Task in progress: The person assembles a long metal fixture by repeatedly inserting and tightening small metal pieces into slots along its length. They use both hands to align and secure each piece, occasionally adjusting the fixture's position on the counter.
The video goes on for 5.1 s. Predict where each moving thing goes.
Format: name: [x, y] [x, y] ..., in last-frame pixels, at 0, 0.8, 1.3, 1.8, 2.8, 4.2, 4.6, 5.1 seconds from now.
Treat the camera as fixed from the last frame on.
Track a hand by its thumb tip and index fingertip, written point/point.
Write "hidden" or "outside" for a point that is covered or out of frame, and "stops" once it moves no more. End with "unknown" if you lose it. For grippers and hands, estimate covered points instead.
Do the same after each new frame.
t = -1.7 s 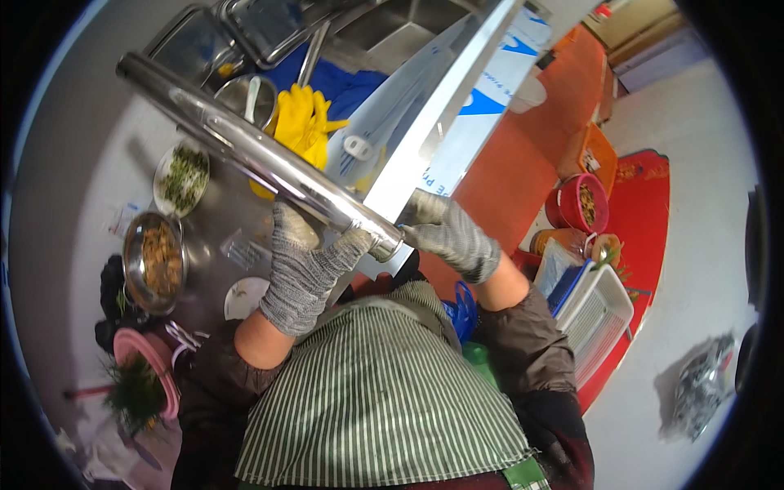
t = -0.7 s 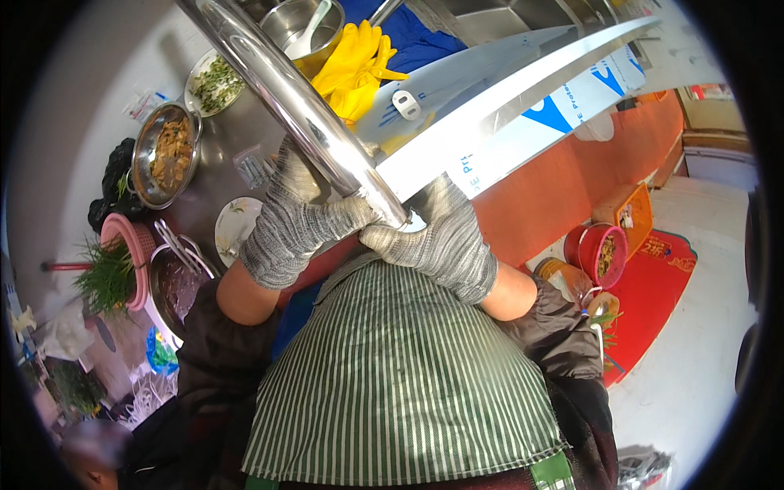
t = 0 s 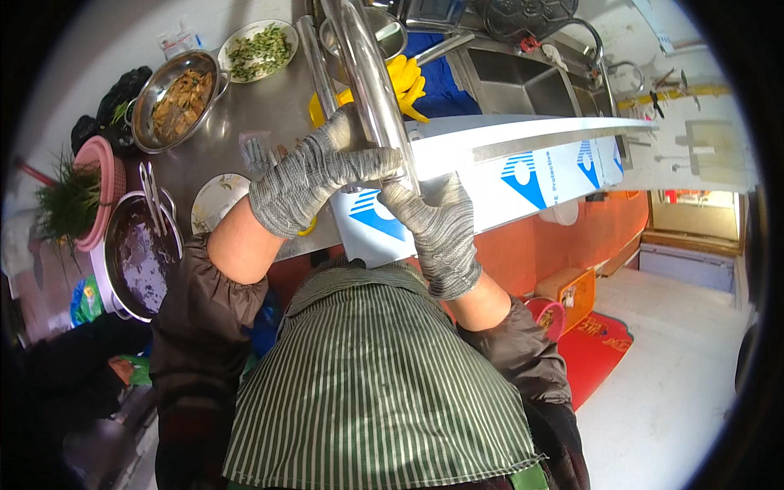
long stainless steel shelf with tube legs: [514, 153] [522, 163] [513, 164] [547, 161] [548, 168] [541, 166] stops
left hand: [373, 170]/[376, 114] [342, 209]/[339, 198] [442, 215]/[445, 197] [433, 214]/[429, 202] [327, 185]/[337, 168] [353, 160]/[360, 145] [328, 156]/[372, 138] [369, 156]/[388, 126]
right hand: [385, 186]/[399, 175] [364, 176]/[389, 157] [354, 185]/[377, 165] [370, 169]/[368, 154] [368, 169]/[392, 140] [361, 168]/[377, 143] [353, 167]/[376, 134] [353, 170]/[367, 152]

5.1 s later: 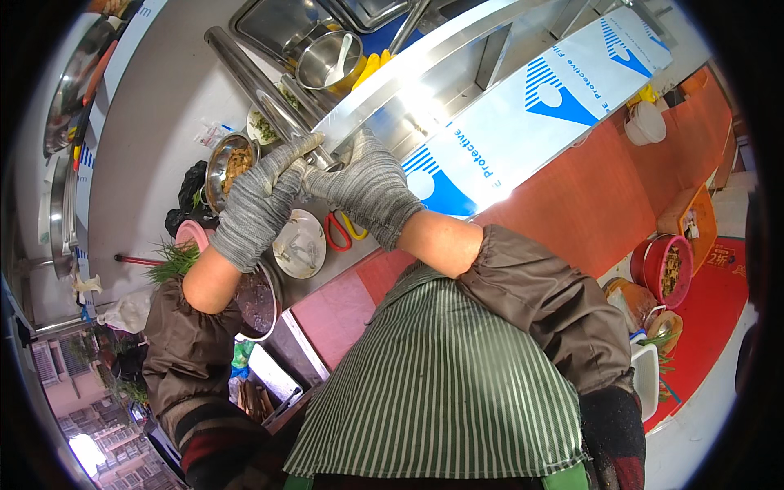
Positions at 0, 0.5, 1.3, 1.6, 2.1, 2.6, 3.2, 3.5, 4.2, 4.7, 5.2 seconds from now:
left hand: [301, 163]/[313, 134] [294, 159]/[298, 129] [282, 143]/[275, 109] [287, 152]/[301, 109] [283, 134]/[293, 116] [274, 145]/[266, 117] [305, 148]/[297, 105] [279, 139]/[289, 117] [274, 158]/[280, 186] [261, 178]/[254, 171] [272, 156]/[280, 158]

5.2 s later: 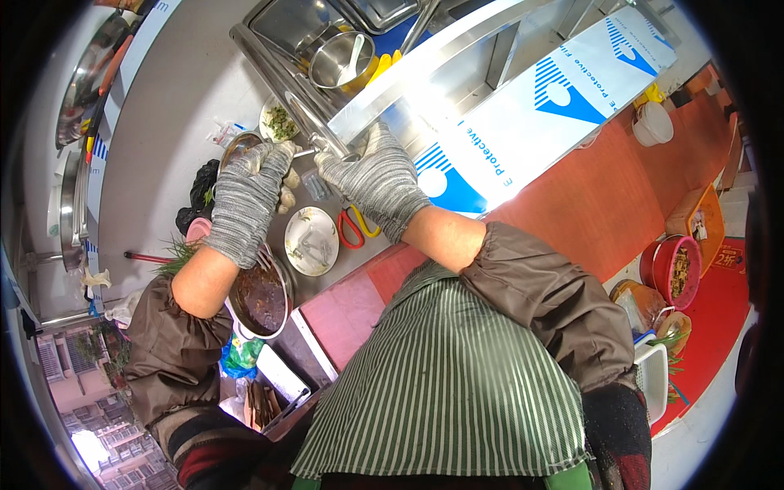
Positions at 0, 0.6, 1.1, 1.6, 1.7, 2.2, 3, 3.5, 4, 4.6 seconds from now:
long stainless steel shelf with tube legs: [502, 73] [503, 72] [506, 71] [504, 70] [503, 69] [503, 71] [559, 53] [560, 49] [499, 62] [498, 62]
left hand: [289, 149]/[297, 152] [284, 145]/[294, 144] [297, 150]/[297, 175] [305, 169]/[296, 155] [318, 165]/[304, 162] [307, 149]/[296, 157] [279, 134]/[296, 173] [301, 166]/[289, 169] [324, 140]/[316, 150] [295, 136]/[302, 177]

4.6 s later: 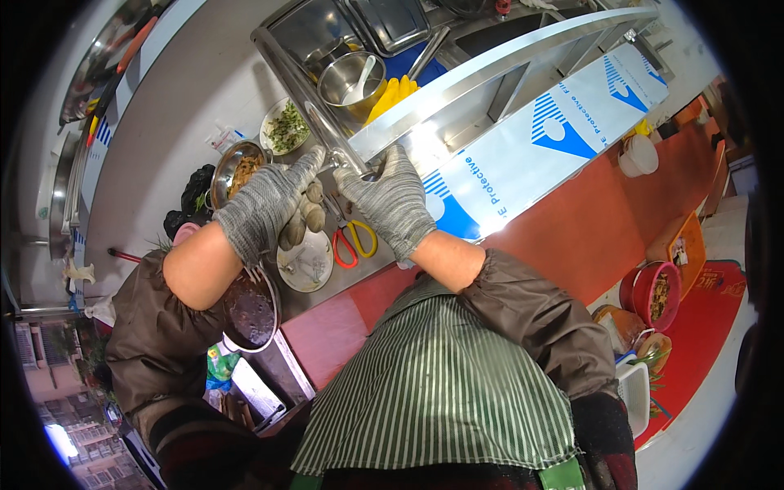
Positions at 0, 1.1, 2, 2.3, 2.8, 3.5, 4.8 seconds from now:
left hand: [313, 150]/[315, 192] [301, 154]/[302, 193] [309, 151]/[311, 192] [318, 165]/[309, 190] [327, 176]/[310, 195] [301, 181]/[295, 172] [307, 156]/[307, 195]

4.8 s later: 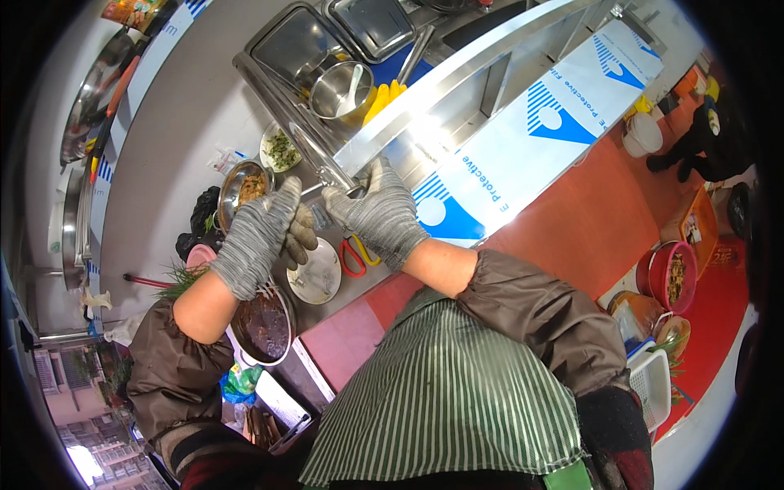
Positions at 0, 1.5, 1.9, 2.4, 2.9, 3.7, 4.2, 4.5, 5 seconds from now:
long stainless steel shelf with tube legs: [500, 93] [495, 97] [493, 103] [494, 102] [488, 105] [492, 98] [480, 126] [488, 125] [452, 142]
small metal hex key: [310, 189] [310, 188] [311, 187] [314, 188] [312, 186] [312, 183] [324, 180] [320, 182] [284, 188]
left hand: [295, 176]/[300, 214] [292, 179]/[296, 207] [304, 201]/[291, 196] [304, 185]/[306, 215] [290, 200]/[286, 194] [295, 172]/[303, 195] [301, 191]/[302, 184] [308, 194]/[298, 190] [278, 191]/[273, 186]
right hand: [330, 191]/[353, 168] [328, 196]/[359, 177] [327, 194]/[355, 174] [326, 195]/[354, 171] [328, 194]/[348, 173] [331, 194]/[358, 170] [336, 195]/[364, 171] [328, 197]/[360, 178] [324, 211]/[338, 188]

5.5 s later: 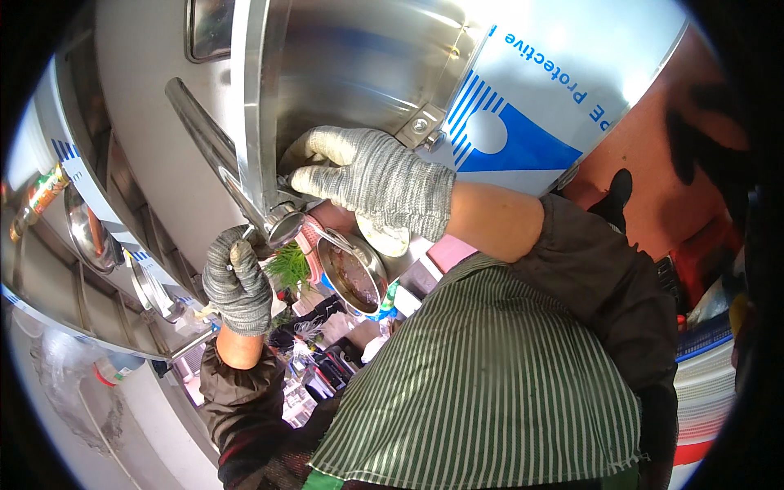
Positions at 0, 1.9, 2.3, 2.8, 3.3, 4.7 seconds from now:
long stainless steel shelf with tube legs: [447, 37] outside outside outside [238, 18] outside
small metal hex key: [246, 233] hidden hidden hidden hidden [265, 219]
left hand: [237, 241]/[246, 233] [325, 217]/[333, 178] [315, 173]/[345, 136] [384, 146]/[430, 125] [250, 236]/[277, 179] [258, 227]/[267, 241]
right hand: [295, 180]/[294, 166] [299, 246]/[284, 216] [312, 237]/[310, 210] [312, 217]/[324, 208] [293, 236]/[307, 220] [280, 243]/[321, 195]

